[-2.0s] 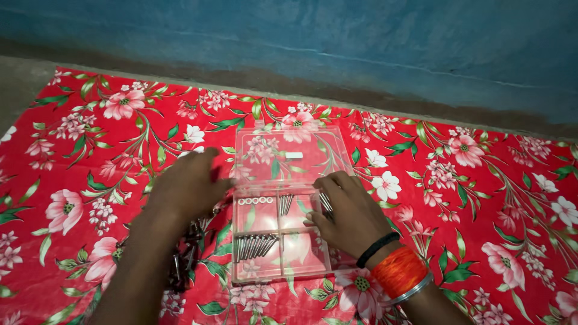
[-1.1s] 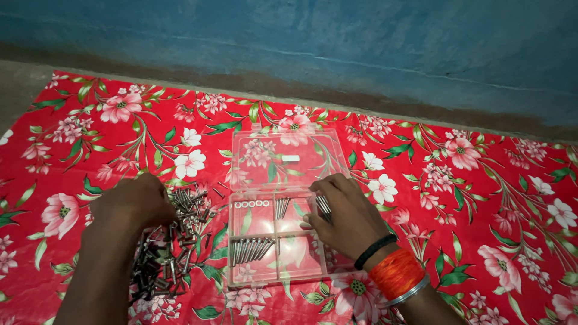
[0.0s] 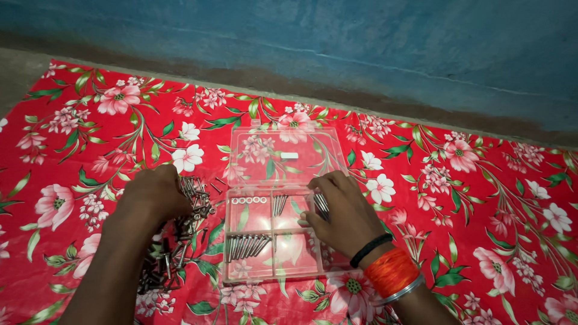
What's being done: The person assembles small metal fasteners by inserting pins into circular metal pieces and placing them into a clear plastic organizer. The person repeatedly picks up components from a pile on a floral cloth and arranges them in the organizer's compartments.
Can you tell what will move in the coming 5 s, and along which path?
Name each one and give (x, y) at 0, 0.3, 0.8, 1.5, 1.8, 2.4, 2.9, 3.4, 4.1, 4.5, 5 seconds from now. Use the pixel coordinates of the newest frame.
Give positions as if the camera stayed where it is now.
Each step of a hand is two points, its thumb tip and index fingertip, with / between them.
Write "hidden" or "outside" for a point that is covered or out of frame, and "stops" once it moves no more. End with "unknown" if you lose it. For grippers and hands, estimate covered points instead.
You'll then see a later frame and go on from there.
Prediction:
long silver pin: hidden hidden (235, 161) (280, 178) (284, 181) (303, 190) (291, 186) (301, 187) (304, 173) (295, 177) (321, 170)
left hand: (186, 211)/(172, 189) (180, 193)/(165, 174) (249, 169)/(246, 162) (287, 180)/(279, 171) (292, 180)/(285, 175) (293, 200)/(294, 197) (287, 181)/(280, 168) (293, 189)/(296, 190) (290, 181)/(297, 172) (294, 182)/(296, 166) (301, 196)/(305, 185)
right hand: (307, 217)/(315, 187) (307, 216)/(314, 187) (306, 216)/(312, 187) (288, 211)/(294, 195) (291, 207)/(294, 200) (317, 185)/(313, 180) (296, 205)/(300, 193) (311, 186)/(313, 173) (305, 187)/(308, 173) (304, 188)/(304, 179) (315, 184)/(325, 151)

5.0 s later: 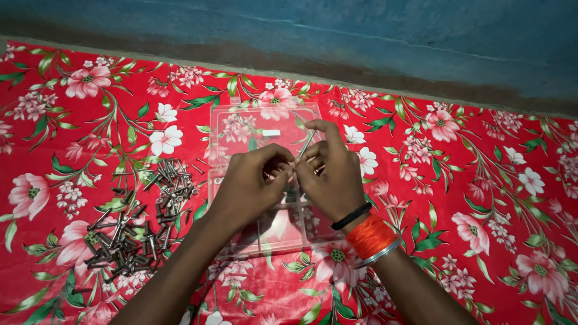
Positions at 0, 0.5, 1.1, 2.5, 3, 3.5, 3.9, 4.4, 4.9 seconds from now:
long silver pin: (306, 144) (290, 149) (285, 152) (303, 153) (332, 175) (317, 186) hidden hidden hidden
left hand: (286, 173)/(290, 161) (277, 154)/(278, 151) (275, 152)/(278, 144) (287, 177)/(296, 164) (293, 210)/(287, 166) (293, 211)/(287, 162) stops
right hand: (301, 160)/(310, 125) (296, 155)/(305, 145) (294, 155)/(288, 158) (309, 147)/(302, 153) (333, 184)/(335, 176) (319, 186)/(320, 184) (312, 188)/(309, 185) (315, 184)/(314, 179) (312, 184)/(313, 177)

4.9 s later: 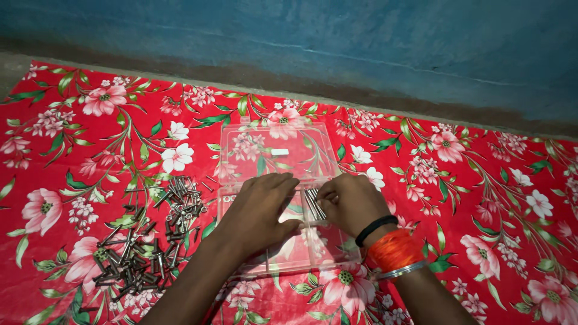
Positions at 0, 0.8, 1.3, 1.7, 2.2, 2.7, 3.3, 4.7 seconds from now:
left hand: (299, 228)/(296, 180) (235, 178)/(224, 167) (196, 212)/(187, 195) (170, 195)/(170, 184) (171, 207)/(162, 196) (202, 220)/(194, 199) (192, 214)/(196, 198) (209, 221)/(196, 198)

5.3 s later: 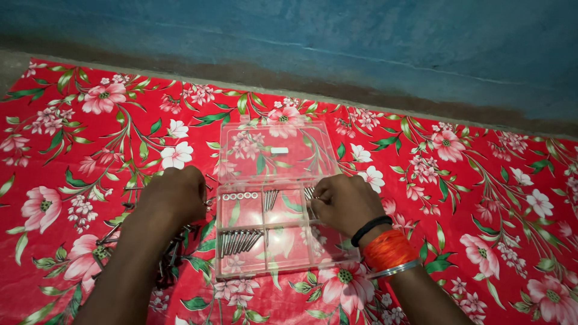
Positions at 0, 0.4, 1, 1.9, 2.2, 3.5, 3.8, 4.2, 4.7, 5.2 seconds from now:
small metal nut: hidden hidden (279, 195) (291, 208) (296, 230) hidden hidden hidden hidden hidden
short silver pin: hidden hidden (271, 189) (263, 185) (266, 193) (273, 200) stops
left hand: (196, 210)/(194, 197) (195, 202)/(194, 200) (275, 201)/(278, 191) (267, 191)/(261, 183) (267, 199)/(263, 189) (269, 218)/(264, 208) (268, 217)/(267, 194) (269, 211)/(267, 180) (269, 213)/(269, 185) (267, 196)/(262, 174)
right hand: (314, 203)/(319, 197) (315, 203)/(318, 196) (287, 207)/(285, 188) (298, 207)/(295, 201) (297, 233)/(301, 226) (298, 228)/(306, 224) (305, 231)/(305, 227) (302, 231)/(300, 225) (305, 234)/(303, 225) (294, 226)/(304, 221)

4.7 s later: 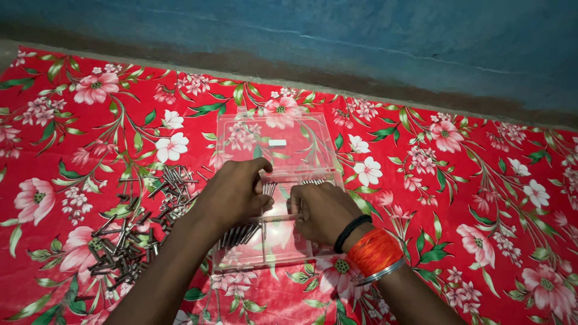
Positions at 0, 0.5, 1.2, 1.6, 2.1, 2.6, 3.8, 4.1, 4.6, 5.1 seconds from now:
thin silver pin: hidden hidden hidden hidden hidden hidden hidden hidden (269, 165) (283, 165)
small silver ring nut: hidden hidden hidden hidden hidden hidden hidden hidden (274, 168) (291, 169)
left hand: (267, 202)/(266, 173) (264, 185)/(259, 162) (226, 176)/(212, 175) (226, 172)/(214, 176) (223, 171)/(214, 177) (226, 175)/(212, 173) (169, 202)/(167, 186) (177, 201)/(165, 188) (276, 175)/(271, 166) (288, 175)/(287, 157)
right hand: (303, 223)/(301, 214) (292, 214)/(302, 209) (340, 186)/(355, 183) (340, 190)/(353, 187) (347, 183)/(349, 184) (335, 173)/(355, 160) (292, 190)/(299, 186) (294, 192)/(300, 186) (287, 183)/(278, 166) (301, 172)/(293, 161)

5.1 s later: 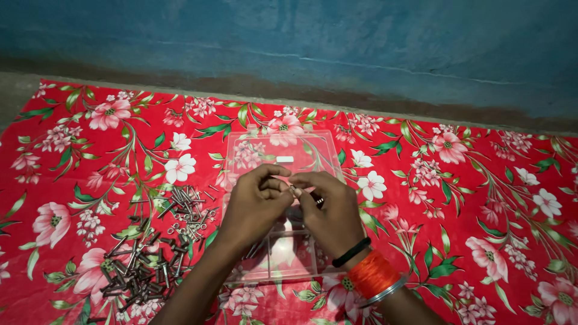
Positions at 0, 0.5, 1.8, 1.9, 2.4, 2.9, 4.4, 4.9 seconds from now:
left hand: (291, 194)/(290, 176) (289, 189)/(283, 165) (285, 186)/(284, 175) (286, 185)/(283, 175) (287, 183)/(290, 180) stops

